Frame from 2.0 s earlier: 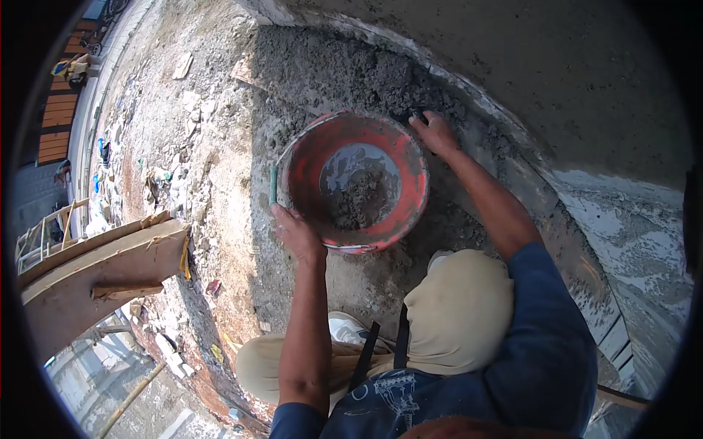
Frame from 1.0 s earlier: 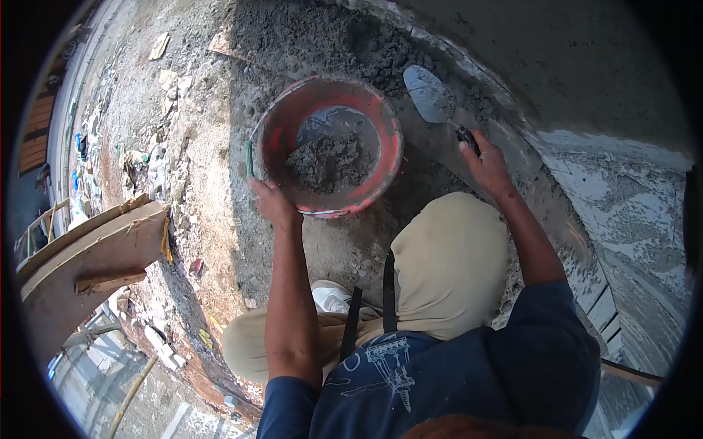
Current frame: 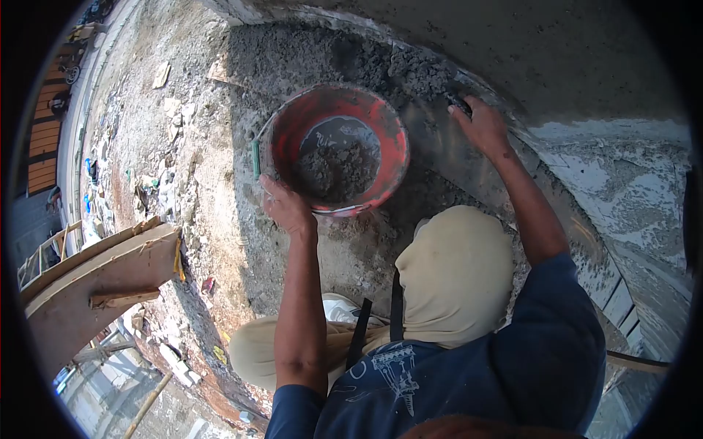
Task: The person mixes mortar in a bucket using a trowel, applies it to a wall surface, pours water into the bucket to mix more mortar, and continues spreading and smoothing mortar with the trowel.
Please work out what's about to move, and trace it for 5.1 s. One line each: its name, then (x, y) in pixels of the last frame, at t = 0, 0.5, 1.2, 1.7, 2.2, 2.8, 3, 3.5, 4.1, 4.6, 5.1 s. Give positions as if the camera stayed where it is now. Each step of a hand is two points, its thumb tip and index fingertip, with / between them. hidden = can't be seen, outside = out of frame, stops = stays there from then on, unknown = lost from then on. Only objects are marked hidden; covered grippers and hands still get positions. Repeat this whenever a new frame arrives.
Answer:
red plastic bucket: (337, 150) (322, 164) (320, 167) (322, 169) (323, 171) (321, 167) (321, 168) (332, 154) (346, 152) (341, 160) (337, 156)
metal trowel with black handle: (439, 88) (411, 109) (360, 93) (316, 99) (326, 88) (402, 132) (386, 103) (387, 66) (367, 133) (374, 171) (345, 166)
left hand: (272, 175)/(266, 181) (253, 195)/(277, 195) (253, 198)/(270, 194) (251, 205)/(275, 207) (253, 202)/(271, 203) (257, 197)/(270, 202) (255, 202)/(271, 203) (262, 181)/(273, 187) (291, 161)/(301, 156) (287, 169)/(297, 158) (276, 166)/(287, 159)
right hand: (452, 109)/(464, 100) (436, 141)/(444, 133) (365, 100)/(369, 99) (324, 98)/(329, 109) (345, 90)/(347, 103) (414, 138)/(418, 134) (398, 108)/(408, 104) (403, 82)/(416, 75) (390, 132)/(380, 116) (396, 170)/(392, 151) (370, 159)/(368, 153)

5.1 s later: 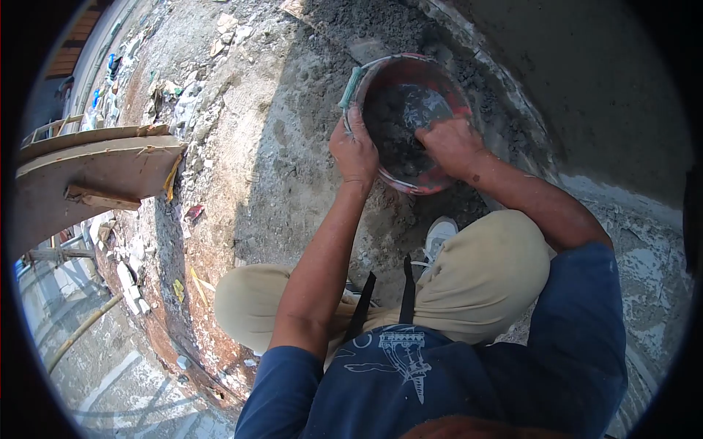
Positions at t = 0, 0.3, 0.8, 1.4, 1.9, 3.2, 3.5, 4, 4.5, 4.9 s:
red plastic bucket: (414, 123) (406, 123) (416, 122) (409, 122) (405, 121) (396, 121) (412, 118) (407, 120) (421, 118) (422, 119)
metal trowel with black handle: (411, 136) (416, 116) (434, 81) (415, 150) (423, 140) (474, 95) (493, 96) (477, 173) (502, 106) (508, 158)
left hand: (355, 105)/(360, 106) (351, 107)/(355, 108) (364, 102)/(369, 103) (349, 106)/(359, 104) (346, 109)/(355, 111) (332, 118)/(319, 124) (349, 107)/(336, 117) (341, 111)/(326, 122) (366, 107)/(343, 116) (368, 107)/(350, 109)
right hand: (438, 139)/(436, 134) (436, 122)/(437, 114) (458, 88)/(457, 88) (429, 162)/(436, 163) (443, 140)/(443, 133) (484, 110)/(494, 107) (499, 131)/(508, 120) (491, 186)/(494, 180) (506, 135)/(514, 133) (511, 196)/(516, 191)

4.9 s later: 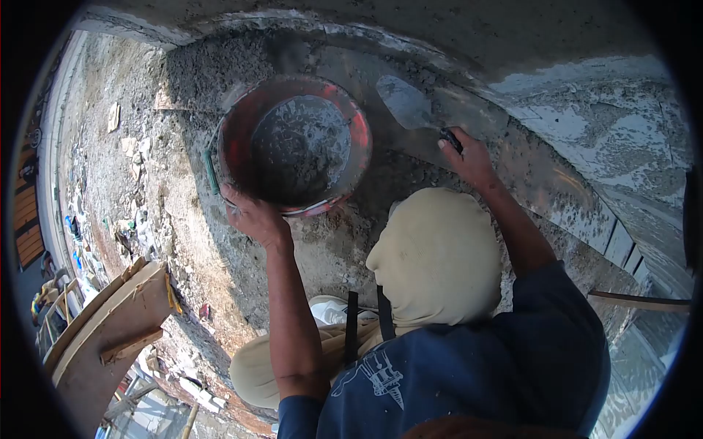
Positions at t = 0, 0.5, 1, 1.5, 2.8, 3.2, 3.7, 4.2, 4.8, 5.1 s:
red plastic bucket: (294, 145) (295, 145) (300, 141) (284, 155) (278, 158) (271, 161) (271, 165) (265, 168) (260, 172) (263, 167)
metal trowel with black handle: (415, 111) (440, 95) (402, 76) (517, 147) (288, 62) (290, 41) (260, 105) (289, 111) (262, 177) (265, 150)
left hand: (232, 183)/(232, 183) (243, 185)/(225, 186) (241, 178)/(230, 176) (226, 199)/(221, 201) (219, 208)/(243, 210) (217, 208)/(240, 209) (218, 201)/(229, 193) stops
right hand: (441, 148)/(447, 137) (452, 108)/(458, 102) (419, 111)/(429, 95) (528, 172)/(532, 166) (298, 63)/(312, 51) (318, 53)/(330, 40) (290, 96)/(281, 90) (318, 105)/(316, 96) (288, 174)/(284, 161) (284, 148)/(278, 133)

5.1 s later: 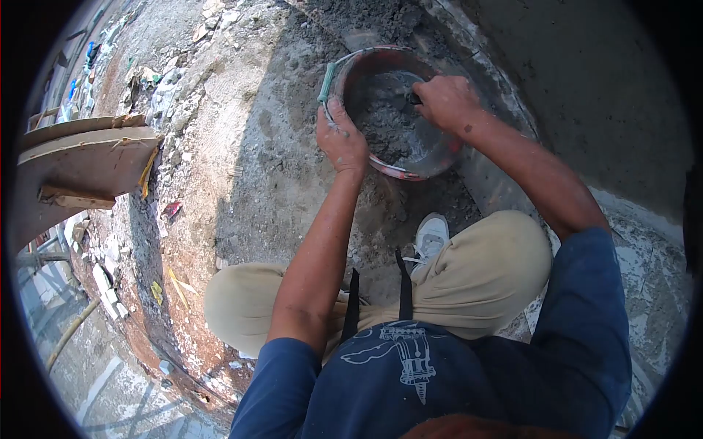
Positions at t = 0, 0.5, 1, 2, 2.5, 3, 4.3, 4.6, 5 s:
metal trowel with black handle: (406, 101) (403, 142) (408, 128) (391, 102) (387, 114) (407, 130) (371, 98) (457, 93) (398, 112)
right hand: (426, 113)/(427, 99) (422, 146)/(426, 133) (437, 127)/(434, 121) (416, 121)/(423, 109) (418, 117)/(415, 110) (441, 133)/(438, 124) (411, 81)/(392, 70) (488, 103)/(491, 97) (425, 123)/(422, 113)

